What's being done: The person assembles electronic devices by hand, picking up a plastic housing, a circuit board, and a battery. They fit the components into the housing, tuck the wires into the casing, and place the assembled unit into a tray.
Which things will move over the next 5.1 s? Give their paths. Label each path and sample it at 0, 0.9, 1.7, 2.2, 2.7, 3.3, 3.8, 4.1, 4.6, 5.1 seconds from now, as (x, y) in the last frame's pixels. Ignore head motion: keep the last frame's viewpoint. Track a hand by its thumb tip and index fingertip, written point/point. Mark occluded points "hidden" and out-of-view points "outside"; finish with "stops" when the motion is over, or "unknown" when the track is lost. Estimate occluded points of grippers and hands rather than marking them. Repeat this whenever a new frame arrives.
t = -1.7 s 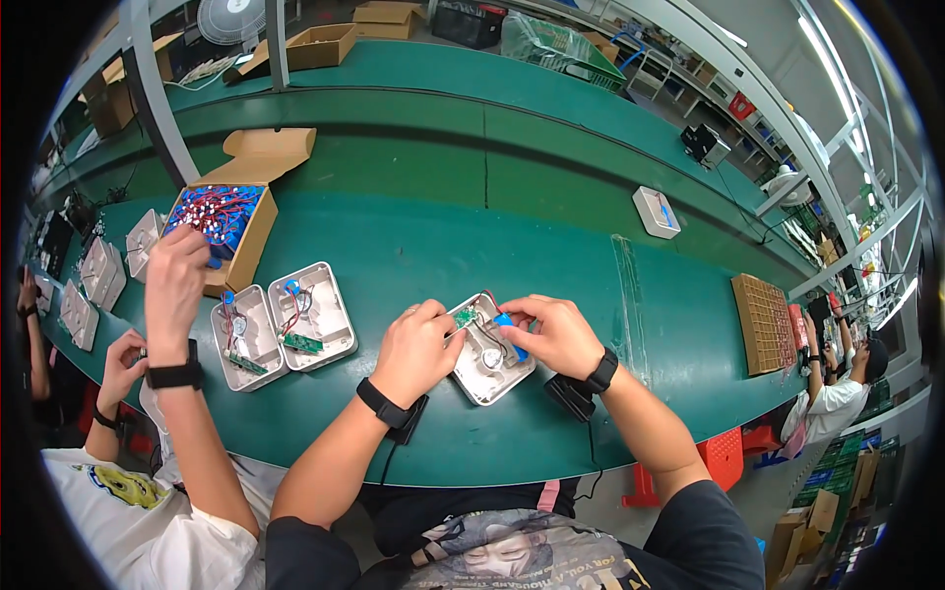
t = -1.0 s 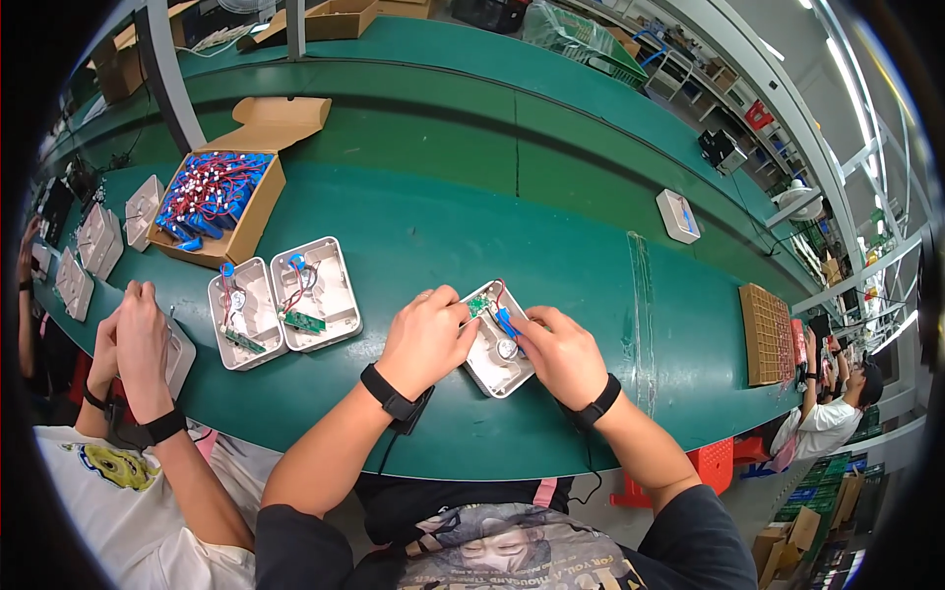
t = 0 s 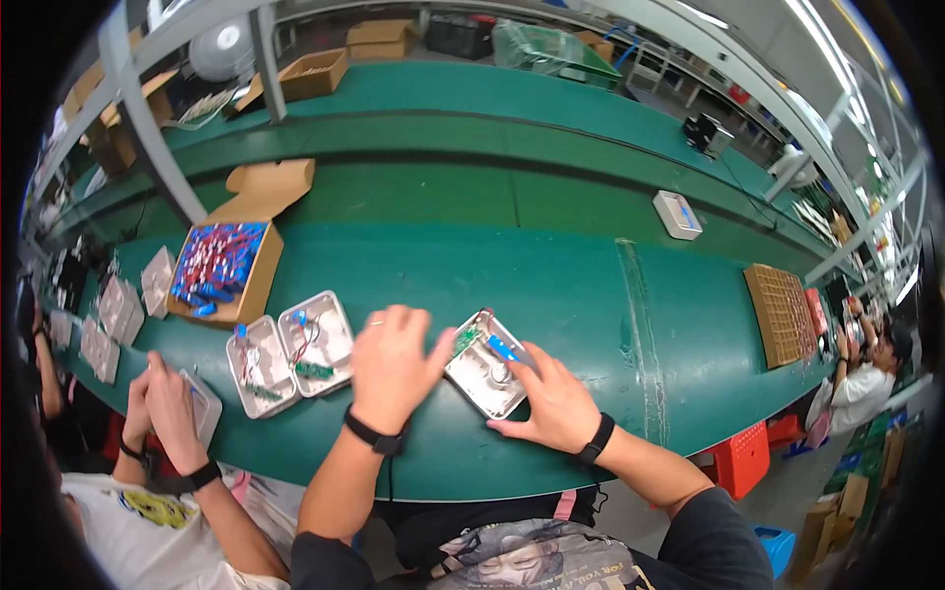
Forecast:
white plastic housing: (489, 364) (573, 197) (609, 198) stops
white plastic housing: (317, 342) (467, 325) (458, 348) (468, 369) (478, 369) (487, 387) (494, 400) (496, 399) (497, 400) (483, 366)
blue battery: (502, 350) (589, 192) (624, 198) stops
blue battery: (300, 317) (493, 317) (504, 290) (528, 297) stops
green circuit board: (467, 339) (567, 183) hidden hidden hidden hidden hidden hidden hidden hidden
green circuit board: (313, 370) (443, 309) (453, 314) (468, 333) (468, 315) (469, 348) (479, 358) (479, 358) (478, 358) (455, 341)
left hand: (447, 338)/(428, 331) (473, 368)/(486, 361) (439, 321)/(434, 319) (453, 339)/(444, 322) (448, 362)/(439, 323) (470, 364)/(463, 331) (474, 373)/(469, 361) (475, 373)/(470, 366) (474, 373)/(469, 366) (454, 355)/(446, 355)
right hand: (497, 418)/(515, 352) (566, 216)/(597, 194) (498, 308)/(495, 291) (488, 349)/(478, 337) (494, 329)/(494, 321) (499, 351)/(499, 342) (505, 363)/(501, 357) (506, 362)/(502, 357) (504, 359)/(500, 354) (509, 359)/(500, 345)

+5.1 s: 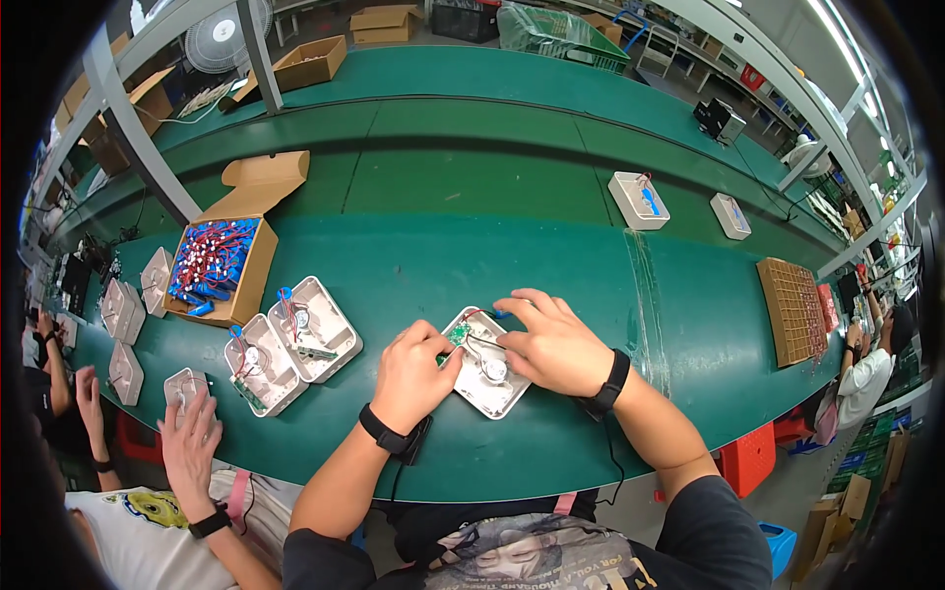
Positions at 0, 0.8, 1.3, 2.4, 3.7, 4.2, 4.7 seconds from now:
white plastic housing: (486, 363) (484, 362) (489, 366) (485, 368) (509, 261) (556, 188) (578, 190)
white plastic housing: (314, 329) (314, 329) (314, 329) (314, 329) (342, 324) (467, 335) (468, 341)
blue battery: (503, 311) (503, 311) (508, 316) (487, 357) (526, 253) (570, 190) (593, 193)
blue battery: (285, 295) (285, 295) (285, 295) (285, 295) (322, 278) (512, 328) (513, 326)
green circuit board: (458, 336) (457, 336) (460, 337) hidden (496, 230) hidden hidden
green circuit board: (314, 353) (314, 353) (314, 353) (314, 353) (319, 354) (432, 335) (435, 336)
right hand: (513, 356)/(504, 341) (516, 368)/(501, 356) (519, 325)/(504, 305) (511, 357)/(494, 329) (561, 259)/(543, 263) (579, 193)/(572, 201) (514, 332)/(504, 308)

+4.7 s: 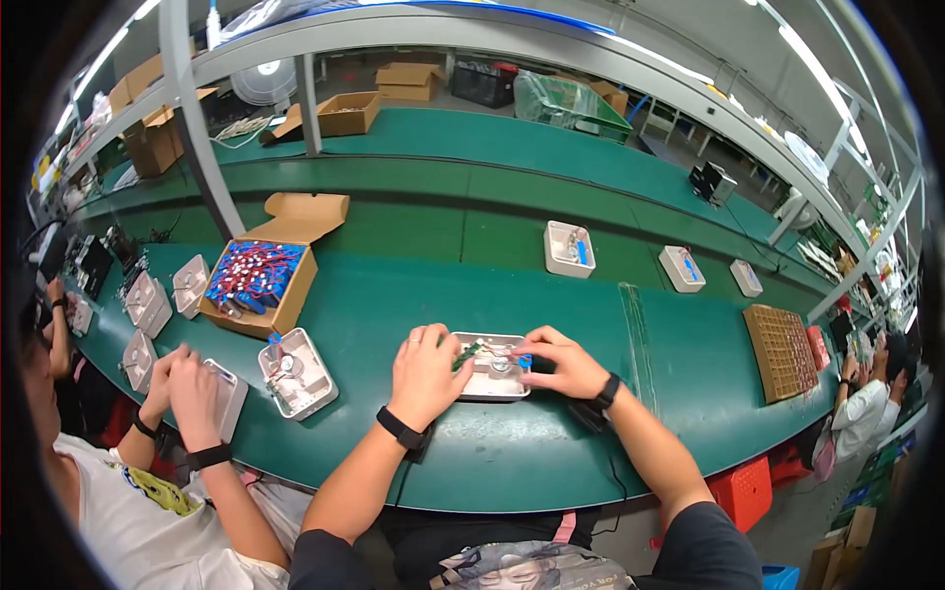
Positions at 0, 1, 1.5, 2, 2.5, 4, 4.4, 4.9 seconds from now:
white plastic housing: (489, 367) (486, 382) (505, 385) (506, 391) (501, 394) stops
blue battery: (524, 361) hidden hidden (539, 338) stops
green circuit board: (467, 354) (485, 354) (513, 346) (513, 355) (509, 359) stops
left hand: (466, 365)/(453, 361) (467, 373)/(450, 346) (487, 398)/(470, 358) (476, 415)/(468, 404) (470, 415)/(465, 408) (464, 415)/(462, 398) stops
right hand: (524, 369)/(516, 348) (505, 365)/(498, 356) (531, 368)/(534, 359) (534, 381)/(537, 371) (531, 383)/(533, 372) stops

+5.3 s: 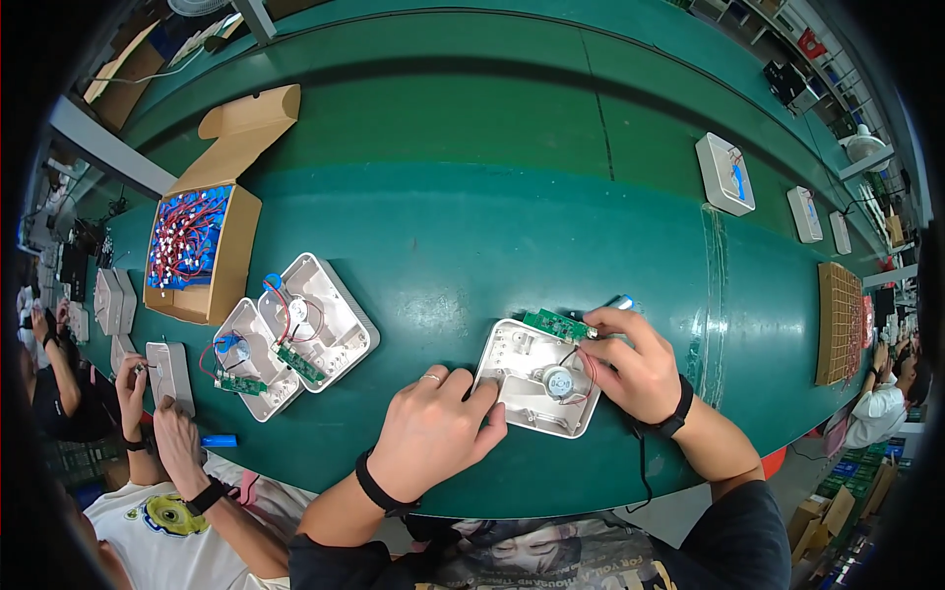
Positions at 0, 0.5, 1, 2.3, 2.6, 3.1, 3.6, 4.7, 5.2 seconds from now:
white plastic housing: (537, 378) (546, 402) (559, 439) (546, 407) (544, 411) stops
blue battery: (619, 304) (619, 304) (619, 304) (619, 304) (619, 304) (619, 304) (619, 304) (592, 327) (580, 402)
green circuit board: (555, 324) (569, 307) (532, 368) (513, 341) (519, 338) stops
left hand: (490, 411)/(491, 385) (502, 385)/(489, 332) (522, 386)/(521, 346) (501, 367)/(502, 360) (507, 363)/(503, 357) stops
right hand: (581, 353)/(589, 346) (590, 342)/(599, 338) (574, 374)/(573, 366) (585, 367)/(576, 348) (561, 404)/(556, 378) (557, 402)/(554, 369) (563, 402)/(558, 366) (584, 315)/(572, 294) (569, 362)/(557, 337)

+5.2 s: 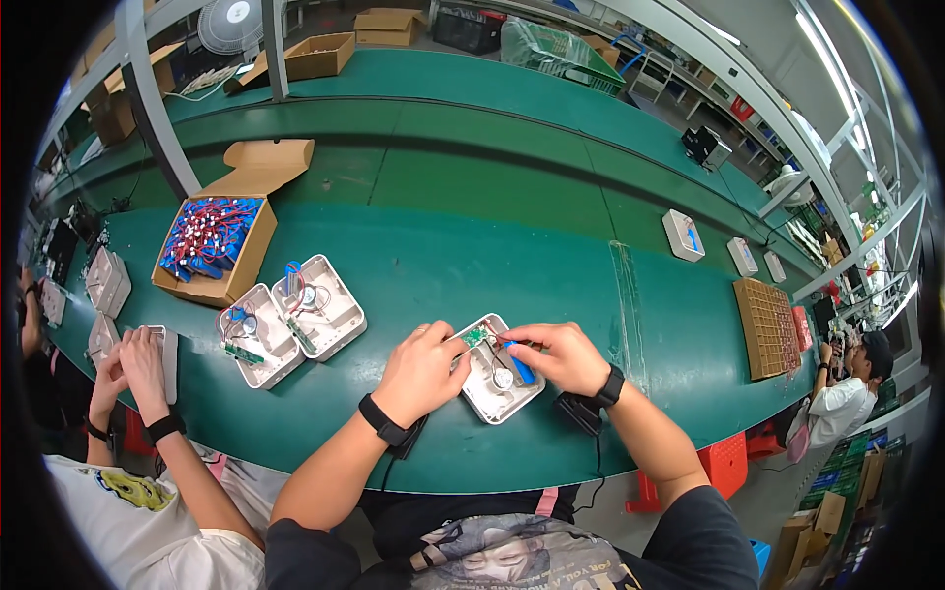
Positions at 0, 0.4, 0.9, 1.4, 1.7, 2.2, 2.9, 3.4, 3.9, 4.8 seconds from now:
white plastic housing: (495, 370) (495, 371) (482, 370) (464, 371) (487, 326) (550, 200) stops
white plastic housing: (319, 307) (319, 307) (319, 307) (319, 307) (360, 276) (451, 338) (445, 346) (444, 360) (444, 360) (463, 377)
blue battery: (518, 363) (514, 364) (494, 351) (485, 366) (509, 321) (565, 205) stops
blue battery: (292, 271) (292, 271) (292, 271) (292, 271) (333, 250) (474, 315) (480, 314) (456, 306) hidden hidden
green circuit board: (474, 336) (472, 337) (471, 339) (449, 346) (474, 296) hidden hidden hidden hidden hidden
green circuit board: (301, 338) (301, 338) (301, 338) (301, 338) (346, 330) (427, 315) (435, 310) (434, 325) (447, 330) (442, 328)
right hand: (510, 354)/(499, 338) (507, 348)/(498, 334) (513, 375)/(503, 353) (516, 380)/(508, 358) (536, 332)/(523, 335) (571, 209)/(562, 221) (503, 317)/(497, 307) (485, 319)/(471, 292) (468, 345)/(466, 333) (474, 336)/(473, 327)

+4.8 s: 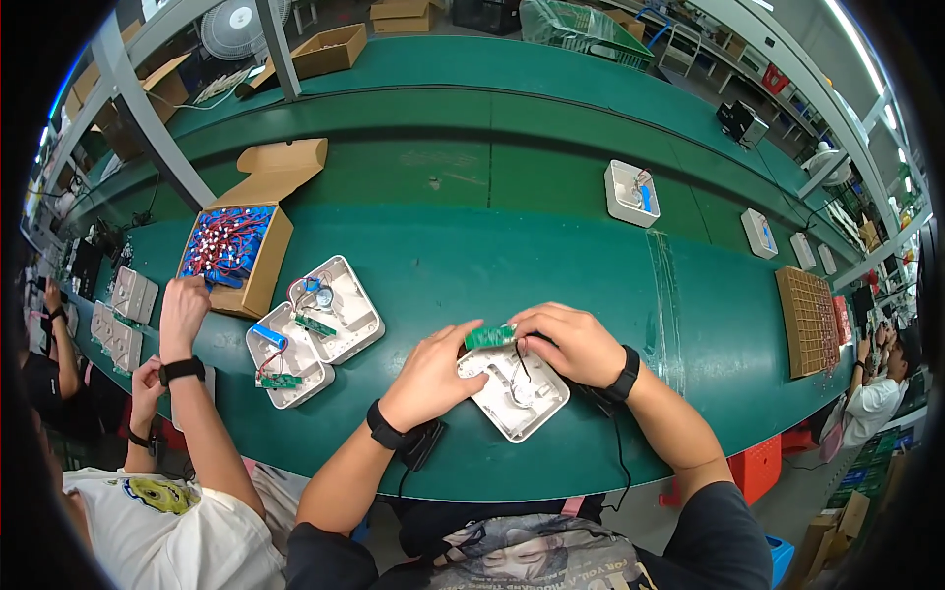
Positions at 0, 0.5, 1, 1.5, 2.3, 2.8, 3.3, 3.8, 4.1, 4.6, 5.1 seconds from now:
white plastic housing: (514, 389) (516, 402) (516, 410) (517, 409) (510, 381) stops
blue battery: hidden (563, 318) (563, 318) (563, 318) (563, 318) (563, 318) (563, 318) (563, 318) (539, 333) (539, 379) (528, 375)
green circuit board: (490, 338) (492, 362) (504, 362) (508, 361) (491, 348) stops
left hand: (483, 373)/(478, 326) (495, 378)/(491, 354) (493, 381)/(489, 371) (494, 381)/(489, 373) (484, 367)/(476, 363) stops
right hand: (524, 343)/(523, 333) (523, 364)/(521, 356) (528, 369)/(530, 364) (525, 368)/(527, 363) (517, 387)/(514, 377) (548, 392)/(529, 379) (531, 394)/(512, 380) (528, 396)/(504, 377) (547, 337)/(531, 320) (534, 372)/(529, 355) (521, 358)/(519, 344)

